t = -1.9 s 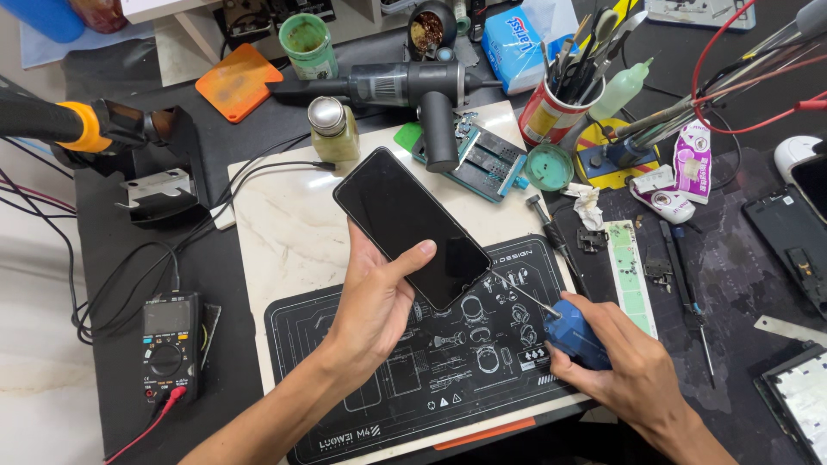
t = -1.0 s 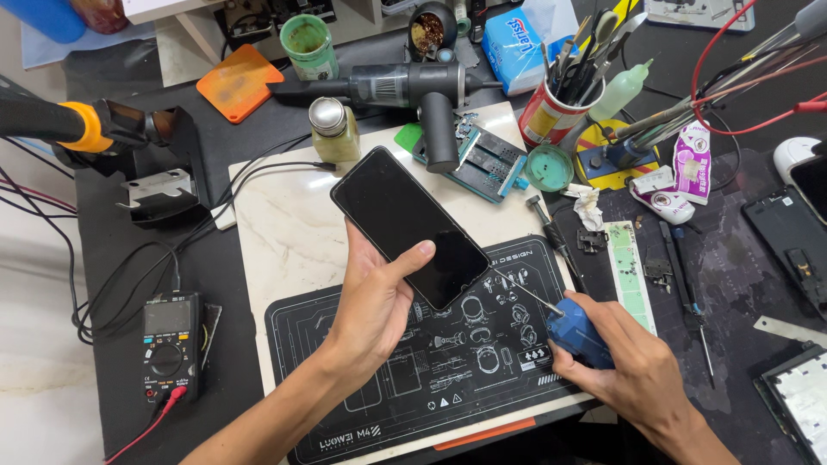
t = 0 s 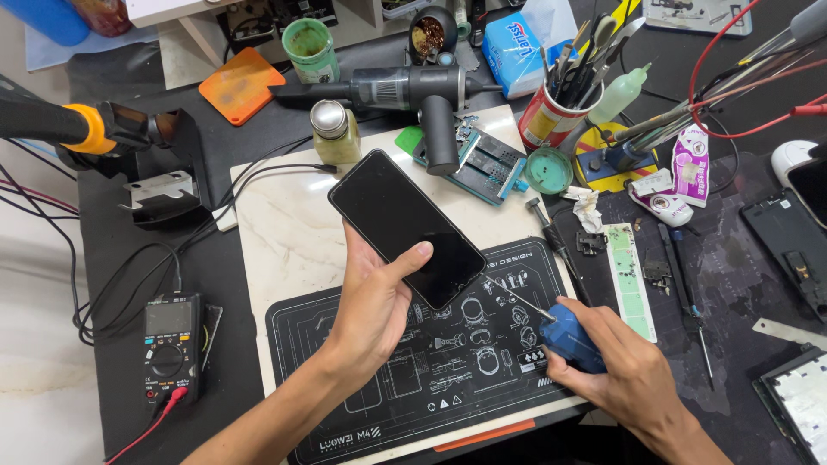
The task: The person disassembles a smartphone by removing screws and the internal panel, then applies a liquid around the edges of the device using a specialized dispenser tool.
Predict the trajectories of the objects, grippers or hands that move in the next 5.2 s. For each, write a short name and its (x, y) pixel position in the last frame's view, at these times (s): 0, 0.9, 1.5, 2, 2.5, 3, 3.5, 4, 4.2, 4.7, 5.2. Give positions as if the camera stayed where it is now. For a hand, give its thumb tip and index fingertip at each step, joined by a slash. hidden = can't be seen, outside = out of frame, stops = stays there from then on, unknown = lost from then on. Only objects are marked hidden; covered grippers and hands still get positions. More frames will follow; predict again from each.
black smartphone: (407, 229) (405, 233) (407, 234) (410, 238) (412, 239) (414, 241) (412, 241) (426, 241) (467, 279) (458, 275) (423, 312)
blue electric tool with a thin metal rod: (575, 341) (568, 344) (570, 340) (567, 346) (565, 346) (552, 355) (543, 363) (567, 355) (615, 324) (641, 307) (607, 341)
left hand: (428, 251)/(377, 184) (421, 249)/(374, 190) (424, 252)/(379, 192) (426, 252)/(382, 196) (427, 251)/(392, 200) (424, 251)/(389, 203) (424, 249)/(389, 205) (441, 256)/(410, 202) (471, 313)/(468, 209) (448, 268)/(440, 230) (456, 292)/(464, 286)
right hand: (550, 352)/(562, 298) (544, 358)/(556, 303) (546, 352)/(559, 300) (541, 359)/(553, 304) (541, 358)/(553, 303) (528, 368)/(539, 314) (520, 379)/(527, 324) (541, 369)/(549, 314) (594, 331)/(602, 284) (622, 322)/(627, 273) (580, 362)/(580, 297)

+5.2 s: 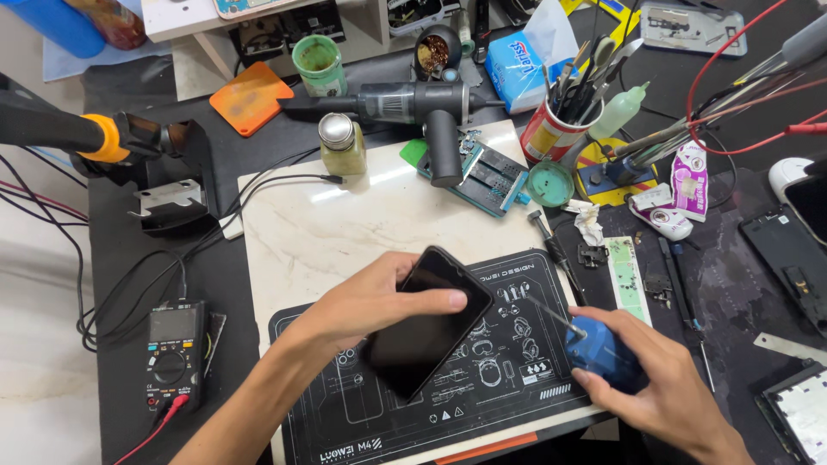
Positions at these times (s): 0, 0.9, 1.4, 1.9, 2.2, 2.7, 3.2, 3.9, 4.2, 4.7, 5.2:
black smartphone: (426, 323) (394, 357) (393, 357) (392, 355) (388, 347) (404, 334) (439, 359) (460, 359) (459, 352) (459, 349) (437, 332)
blue electric tool with a thin metal rod: (607, 355) (602, 369) (601, 370) (597, 375) (598, 361) (553, 332) (537, 312) (544, 313) stops
left hand: (458, 303)/(467, 298) (441, 338)/(451, 324) (443, 339)/(449, 329) (444, 335)/(445, 326) (437, 332)/(443, 319) (446, 309)/(449, 300) (476, 322)/(484, 303) (489, 322)/(480, 317) (489, 323)/(484, 311) (487, 324)/(478, 315) (471, 302)/(460, 292)
right hand: (580, 376)/(580, 311) (578, 387)/(578, 323) (578, 390)/(575, 327) (583, 396)/(573, 332) (577, 383)/(577, 319) (527, 344)/(545, 289) (514, 324)/(517, 266) (520, 316)/(507, 306) (520, 319)/(509, 311) (517, 321)/(508, 313) (600, 233)/(605, 226)

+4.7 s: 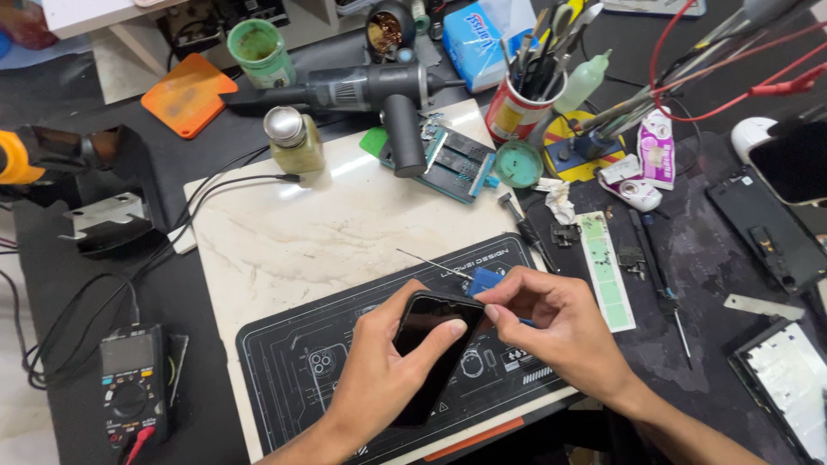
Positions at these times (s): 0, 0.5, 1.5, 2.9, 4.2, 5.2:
black smartphone: (432, 357) (410, 337) (392, 340) (396, 347) (420, 355) (384, 340)
crumpled white tissue: (557, 199) (557, 201) (485, 295) (526, 268) stops
black precision knife: (647, 253) (647, 253) (647, 253) hidden hidden (558, 357)
left hand: (459, 326)/(451, 316) (443, 301)/(431, 291) (427, 304)/(424, 287) (436, 334)/(424, 285) (516, 244)/(522, 233) (436, 365)/(431, 314)
right hand: (491, 317)/(482, 309) (568, 217)/(572, 209) (489, 308)/(473, 288) (562, 227)/(566, 222) (667, 268)/(674, 248) (554, 352)/(563, 344)

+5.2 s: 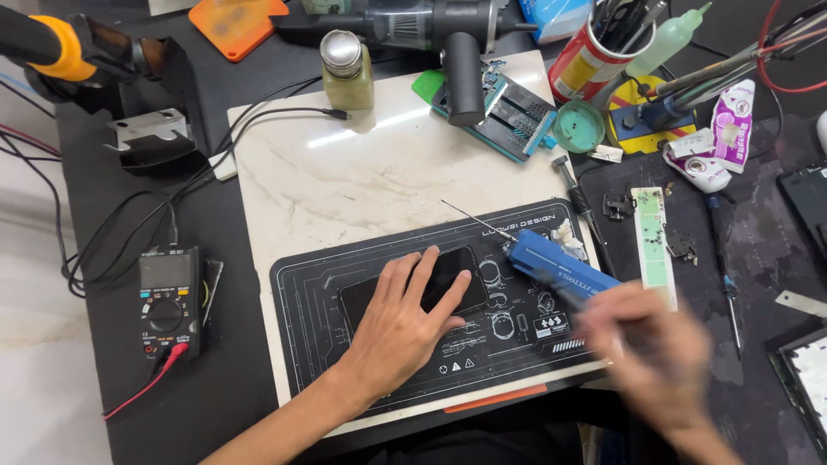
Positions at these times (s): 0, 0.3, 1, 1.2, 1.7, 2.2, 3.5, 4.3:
black precision knife: (602, 329) (543, 343) (547, 352) (547, 352) (543, 345) (540, 342) (530, 336) (517, 300)
right hand: (594, 325)/(605, 318) (520, 330)/(522, 313) (510, 324)/(518, 315) (510, 324)/(518, 318) (507, 320)/(514, 311) (504, 319)/(508, 312) (499, 312)/(505, 303) (493, 283)/(496, 279)

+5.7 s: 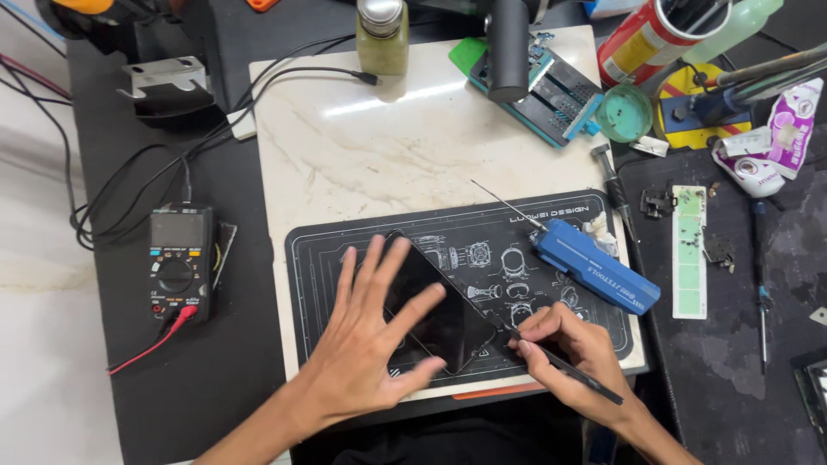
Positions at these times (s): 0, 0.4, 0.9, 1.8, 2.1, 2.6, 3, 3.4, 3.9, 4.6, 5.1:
black smartphone: (429, 304) (432, 285) (441, 276) stops
black precision knife: (569, 369) (575, 371) (577, 376) (546, 357) (599, 318) (548, 287) (570, 305) stops
left hand: (439, 367)/(437, 290) (461, 374)/(451, 256) (464, 370)/(454, 249) (461, 370)/(456, 252) (462, 370)/(456, 254) (466, 368)/(459, 248) (472, 376)/(464, 246) (476, 314)/(470, 233) (467, 301)/(462, 256) (473, 310)/(471, 263) (469, 307)/(468, 263)
right hand: (525, 348)/(531, 343) (531, 348)/(538, 343) (531, 351)/(539, 345) (512, 340)/(516, 327) (567, 334)/(562, 318) (556, 330)/(564, 292) (604, 284)/(617, 280) (674, 150)/(678, 132) outside/(757, 5) (721, 7)/outside (759, 1)/outside

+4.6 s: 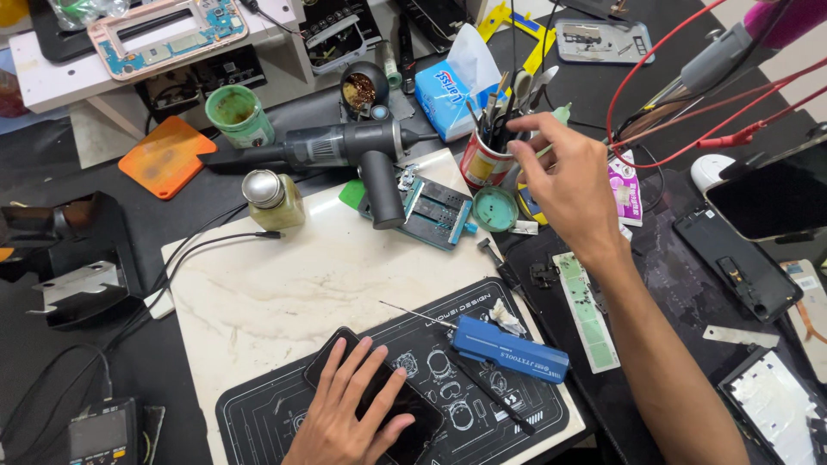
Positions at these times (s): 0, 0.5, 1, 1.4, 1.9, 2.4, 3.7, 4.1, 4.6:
silver metal scalpel: hidden hidden (529, 117) (589, 167) (586, 347) (527, 459) (512, 442) (501, 437) (492, 432)
left hand: (412, 422)/(400, 374) (408, 419)/(398, 375) (405, 418)/(396, 372) (402, 402)/(393, 368) (407, 415)/(402, 383) (413, 432)/(406, 402) stops
right hand: (514, 145)/(514, 125) (536, 138)/(539, 93) (517, 123)/(529, 124) (603, 164)/(593, 157) (545, 393)/(523, 381) (475, 438)/(479, 422) (456, 424)/(460, 411) (453, 422)/(456, 408) (441, 415)/(447, 399)

